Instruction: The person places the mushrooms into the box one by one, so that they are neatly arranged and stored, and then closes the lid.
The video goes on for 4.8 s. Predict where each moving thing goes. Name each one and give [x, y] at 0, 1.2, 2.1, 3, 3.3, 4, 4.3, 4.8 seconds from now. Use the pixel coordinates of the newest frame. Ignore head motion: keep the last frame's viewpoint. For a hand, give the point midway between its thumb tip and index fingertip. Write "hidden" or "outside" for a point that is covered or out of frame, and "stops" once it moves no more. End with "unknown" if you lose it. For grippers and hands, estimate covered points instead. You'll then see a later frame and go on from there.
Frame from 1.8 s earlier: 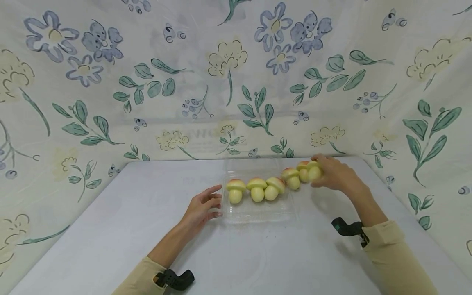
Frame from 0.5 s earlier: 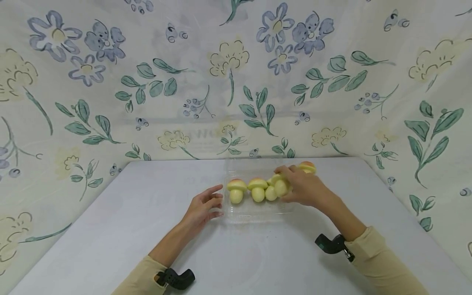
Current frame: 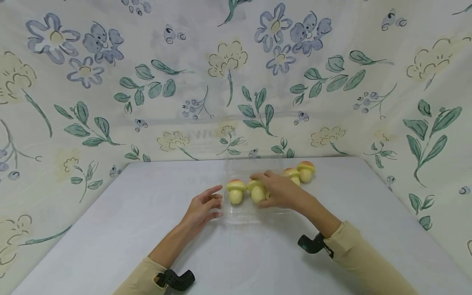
yellow toy mushroom with red cap: [257, 191] [236, 199] [232, 202] [235, 205] [238, 207] stops
right hand: [242, 191] [225, 196] [224, 198] [229, 200] [235, 195] [258, 177] [268, 172] [277, 172]

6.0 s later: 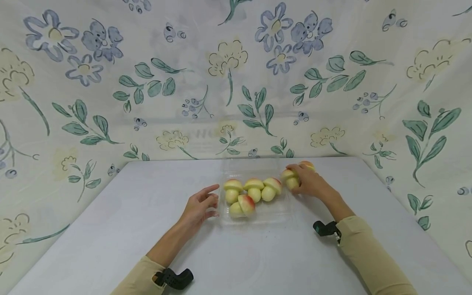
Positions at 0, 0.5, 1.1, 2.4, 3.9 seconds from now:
yellow toy mushroom with red cap: [291, 179] [294, 172] [290, 167] [261, 192] [257, 205]
right hand: [277, 178] [280, 172] [275, 169] [247, 193] [248, 202]

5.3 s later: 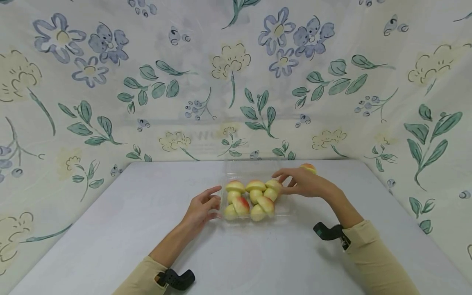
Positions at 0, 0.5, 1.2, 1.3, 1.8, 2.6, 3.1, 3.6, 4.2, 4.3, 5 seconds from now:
yellow toy mushroom with red cap: [308, 170] [307, 172] [306, 174] [306, 174] [305, 173] [306, 177] [307, 177] [305, 174] [300, 167] [299, 166] [289, 167]
right hand: [264, 185] [273, 179] [286, 169] [287, 168] [287, 170] [292, 176] [293, 176] [291, 173] [286, 167] [284, 166] [274, 167]

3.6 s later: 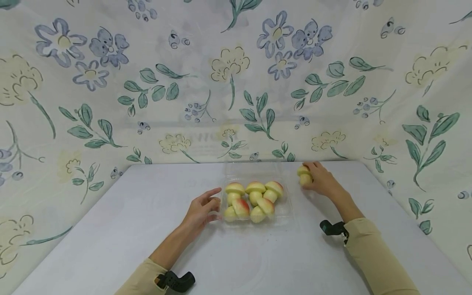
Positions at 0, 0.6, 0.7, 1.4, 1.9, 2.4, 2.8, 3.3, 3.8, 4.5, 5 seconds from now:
yellow toy mushroom with red cap: [305, 175] [299, 168] [298, 168] [288, 168] [282, 178] [278, 195] [277, 197] [278, 200] [275, 208] stops
right hand: [291, 174] [285, 168] [284, 168] [274, 169] [268, 180] [264, 196] [264, 198] [265, 198] [265, 204] [264, 197] [272, 190]

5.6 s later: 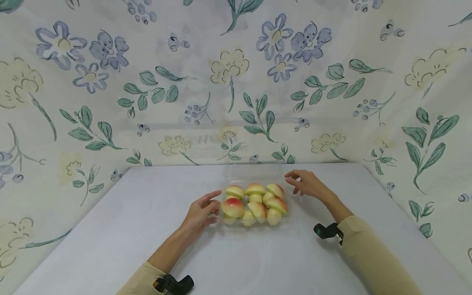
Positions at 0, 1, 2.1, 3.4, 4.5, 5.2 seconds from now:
clear plastic box with hinged lid: [256, 203] [255, 204] [254, 201] [255, 192] stops
right hand: [273, 179] [272, 171] [272, 161] [277, 165] [275, 184] [275, 188]

